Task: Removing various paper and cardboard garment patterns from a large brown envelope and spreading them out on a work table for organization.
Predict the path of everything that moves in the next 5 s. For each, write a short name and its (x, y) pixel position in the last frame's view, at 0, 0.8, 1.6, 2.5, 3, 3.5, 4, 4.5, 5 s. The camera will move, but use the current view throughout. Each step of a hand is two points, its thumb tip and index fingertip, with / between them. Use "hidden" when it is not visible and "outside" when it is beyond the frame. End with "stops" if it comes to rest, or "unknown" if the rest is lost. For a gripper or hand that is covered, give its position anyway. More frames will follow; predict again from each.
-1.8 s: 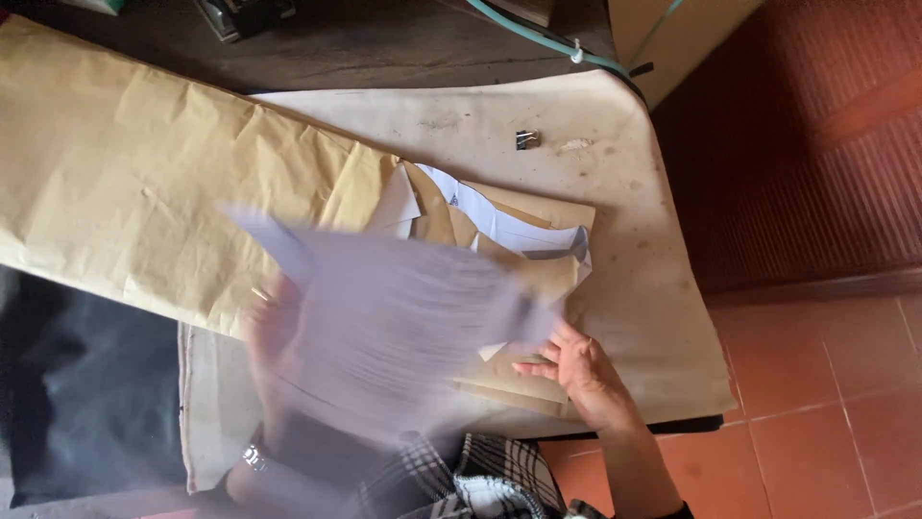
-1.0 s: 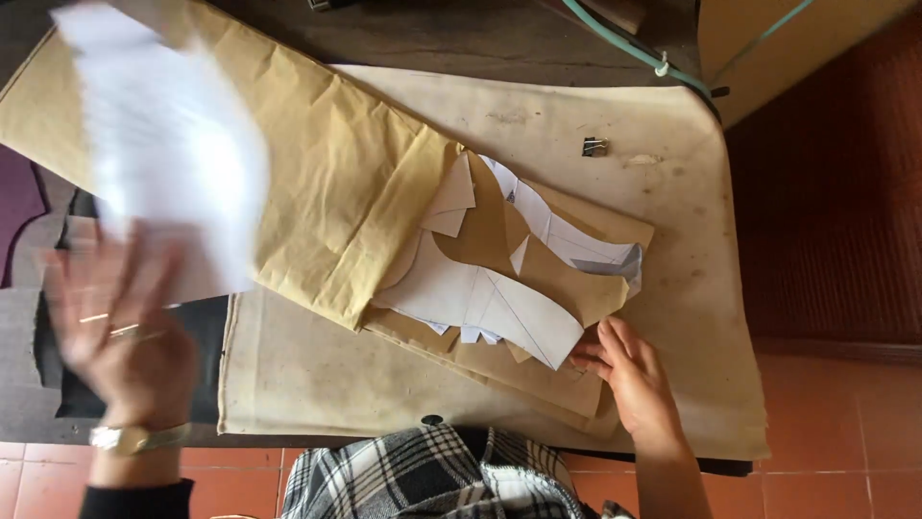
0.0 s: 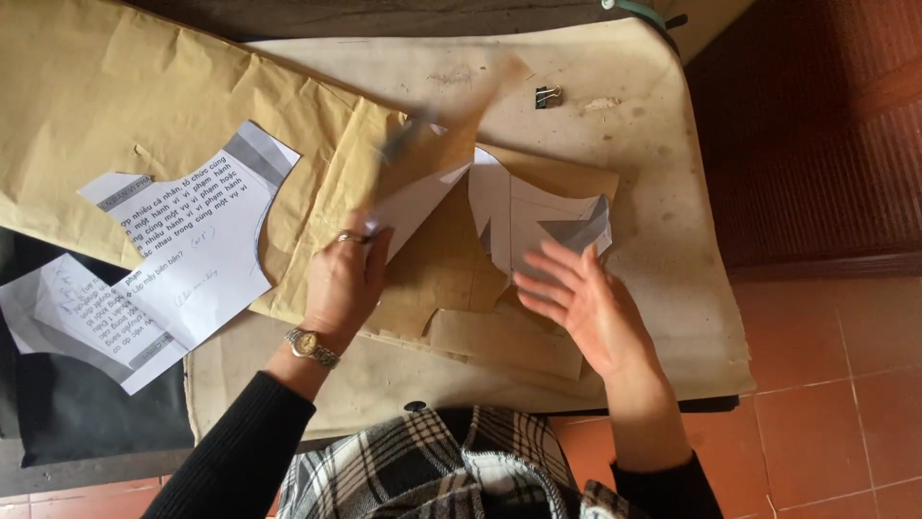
bundle of small white and brown pattern pieces: (454, 209) (497, 217) (439, 182) (398, 163) (412, 162) (422, 143) (412, 131) (352, 104) (342, 12)
large brown cardboard bodice pattern: (483, 329) (483, 329) (483, 329) (483, 329) (483, 329) (483, 329) (482, 255) (395, 192) (320, 165)
left hand: (395, 235)/(382, 229) (435, 295)/(429, 257) (373, 240)/(393, 212) (381, 252)/(372, 239) (378, 247)/(386, 216) (381, 246)/(403, 200) (374, 249)/(388, 193) (346, 249)/(339, 176) (331, 242)/(312, 218)
right hand: (592, 244)/(543, 244) (442, 298)/(438, 288) (524, 276)/(509, 271) (491, 225)/(490, 207) (467, 213)/(484, 185) (554, 161)/(512, 182) (557, 262)/(565, 268) (383, 251)/(376, 246) (419, 254)/(413, 221)

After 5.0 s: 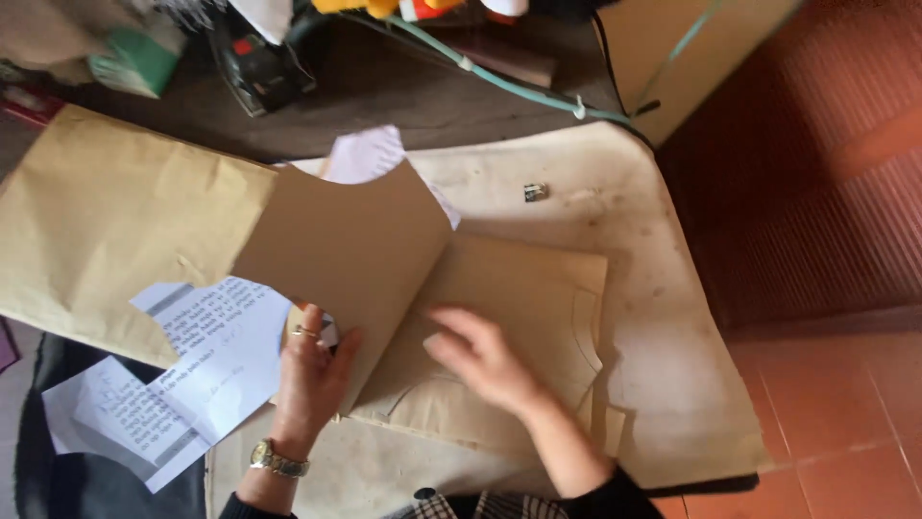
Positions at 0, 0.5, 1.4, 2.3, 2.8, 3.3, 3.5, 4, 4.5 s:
bundle of small white and brown pattern pieces: (367, 159) (369, 153) (414, 117) (413, 288) (405, 280) (446, 303) (408, 286) (370, 286) (384, 283)
large brown cardboard bodice pattern: (346, 267) (348, 265) hidden (464, 384) stops
cream cardboard bodice pattern with pencil lines: (497, 332) (486, 350) (361, 227) (481, 415) stops
left hand: (355, 332)/(338, 311) (349, 325)/(322, 280) (373, 340)/(337, 329) (352, 327)/(361, 287) (319, 329)/(329, 293) (427, 386)/(389, 315) (374, 324)/(335, 305) (326, 320)/(297, 300) (334, 325)/(303, 307)
right hand: (433, 342)/(426, 310) (574, 292)/(583, 291) (397, 378)/(382, 326) (625, 302)/(590, 311) (591, 314)/(596, 300) (434, 377)/(423, 340) (441, 367)/(424, 333) (542, 375)/(518, 372) (604, 350)/(601, 337)

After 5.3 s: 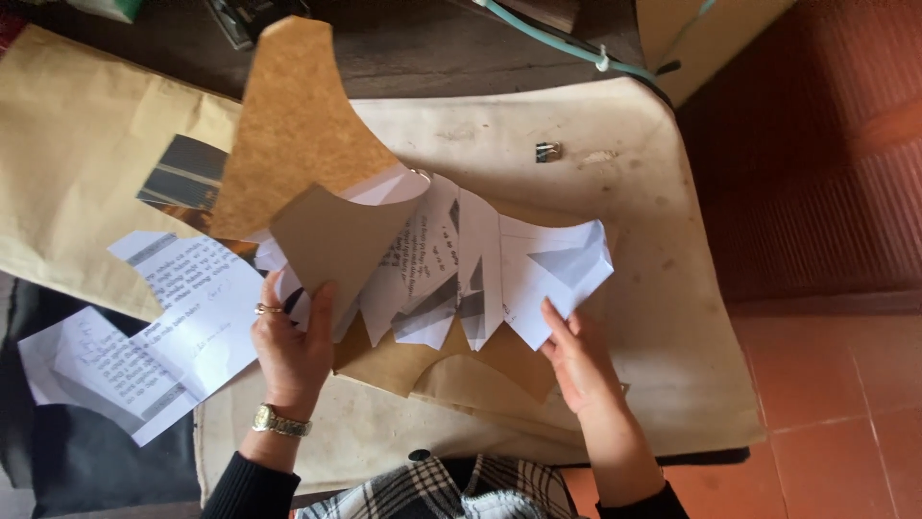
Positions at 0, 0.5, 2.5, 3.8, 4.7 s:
white printed paper bodice pattern: (161, 332) (161, 332) (161, 332) (203, 321) (218, 314)
bundle of small white and brown pattern pieces: (389, 245) (383, 242) hidden (476, 280) (475, 278)
left hand: (325, 293)/(295, 269) (328, 292)/(299, 267) (96, 317)/(80, 297) (115, 389)/(110, 393) (111, 392)/(111, 393)
right hand: (546, 302)/(540, 295) (508, 313)/(490, 316) unknown

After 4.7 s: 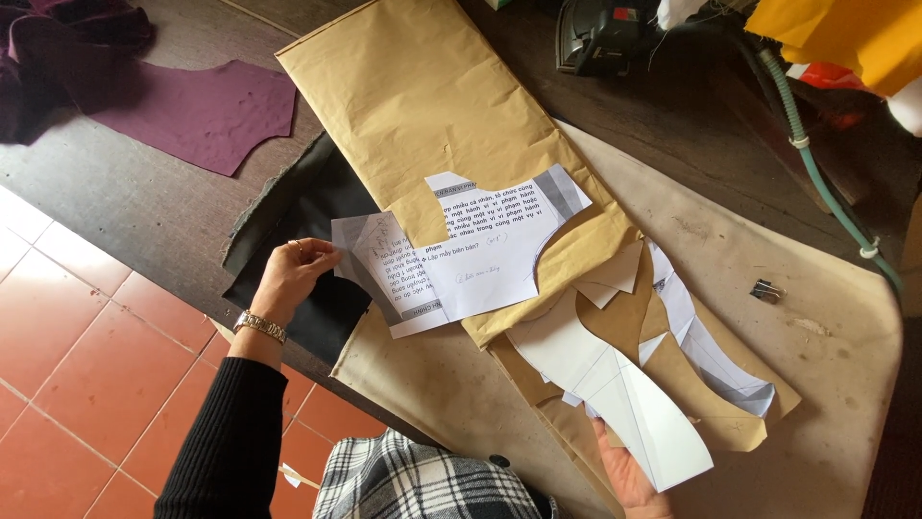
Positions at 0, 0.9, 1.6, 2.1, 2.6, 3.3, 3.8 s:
white printed paper bodice pattern: (455, 254) (280, 197) (267, 189) (278, 193) stops
bundle of small white and brown pattern pieces: (648, 360) (643, 355) (645, 352) (640, 354) (641, 361) (656, 357) (656, 296)
left hand: (340, 256)/(338, 257) (214, 285)/(200, 289) (291, 267)/(256, 255) (542, 313)/(560, 271) (504, 296)/(546, 284) (555, 392)/(578, 304) (563, 310)/(553, 304)
right hand: (671, 415)/(628, 383) (691, 422)/(641, 385) (707, 475)/(666, 399) (558, 414)/(571, 394) (588, 408)/(573, 443) (640, 387)/(616, 362) (639, 407)/(617, 361)

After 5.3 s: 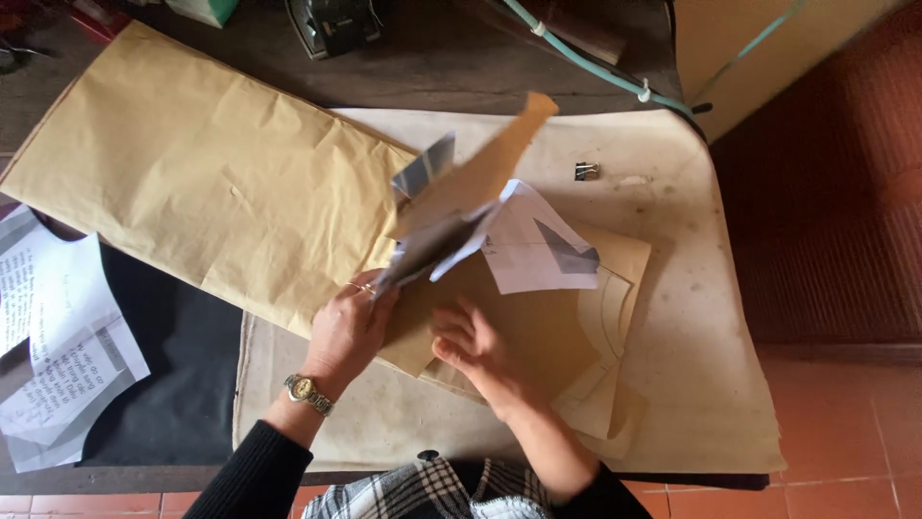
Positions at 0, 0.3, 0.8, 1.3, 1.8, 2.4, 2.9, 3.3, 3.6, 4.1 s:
bundle of small white and brown pattern pieces: (475, 223) (509, 283) (505, 281) (509, 279) (527, 295) (510, 279) (506, 264) (454, 204) (414, 184) (416, 175)
large brown envelope: (209, 185) (209, 185) (229, 177) (216, 164) (253, 189) (282, 179) (315, 135) (268, 142) stops
left hand: (400, 294)/(391, 304) (413, 316)/(400, 279) (375, 282)/(394, 264) (380, 259)/(384, 241) (394, 281)/(403, 248) (412, 276)/(406, 254) (402, 331)/(411, 250) (356, 268)/(361, 244) (365, 232)/(336, 262) (369, 235)/(339, 267)
right hand: (430, 342)/(453, 298) (421, 309)/(423, 310) (440, 307)/(430, 325) (419, 301)/(426, 294) (450, 318)/(453, 311) (426, 320)/(417, 304) (409, 319)/(421, 321) (435, 310)/(417, 269) (520, 274)/(517, 251) (631, 266)/(615, 254)

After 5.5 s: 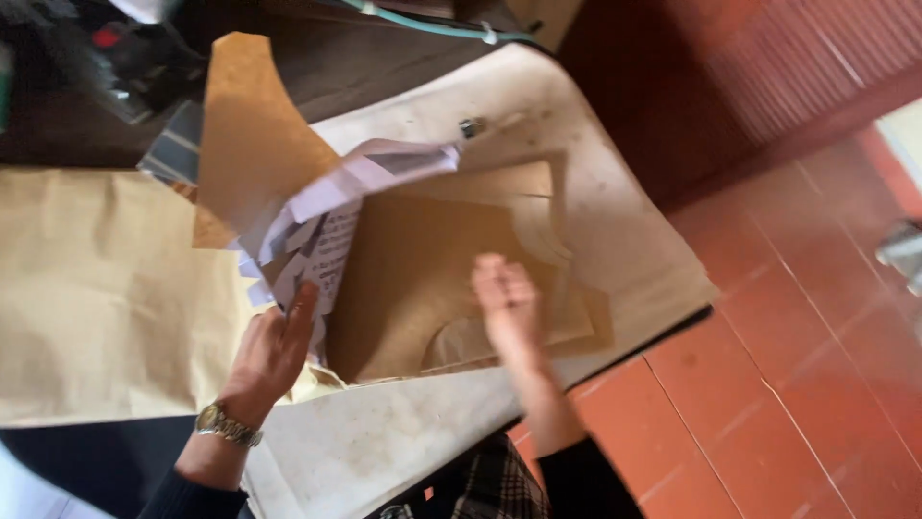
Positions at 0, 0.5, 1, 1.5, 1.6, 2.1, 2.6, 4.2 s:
bundle of small white and brown pattern pieces: (295, 202) (357, 200) (441, 252) (449, 258) (449, 258) (431, 235) (451, 256) (458, 259)
large brown cardboard bodice pattern: (425, 274) (425, 274) (425, 274) (425, 274) (425, 274) (484, 280) (515, 289) (518, 308)
cream cardboard bodice pattern with pencil lines: (530, 252) (530, 252) (555, 288) (558, 279) (560, 275) (557, 248) (567, 255) hidden
left hand: (322, 282)/(317, 345) (359, 307)/(339, 308) (388, 335)/(367, 296) (400, 343)/(372, 295) (401, 346)/(371, 295) (377, 324)/(367, 300) (401, 344)/(367, 302) (344, 325)/(359, 300)
right hand: (475, 282)/(480, 267) (578, 287)/(581, 280) (565, 249)/(567, 247) (546, 246)/(554, 233) (554, 236)/(555, 231) (589, 303)/(498, 310) (405, 341)/(425, 360) (397, 316)/(407, 316)

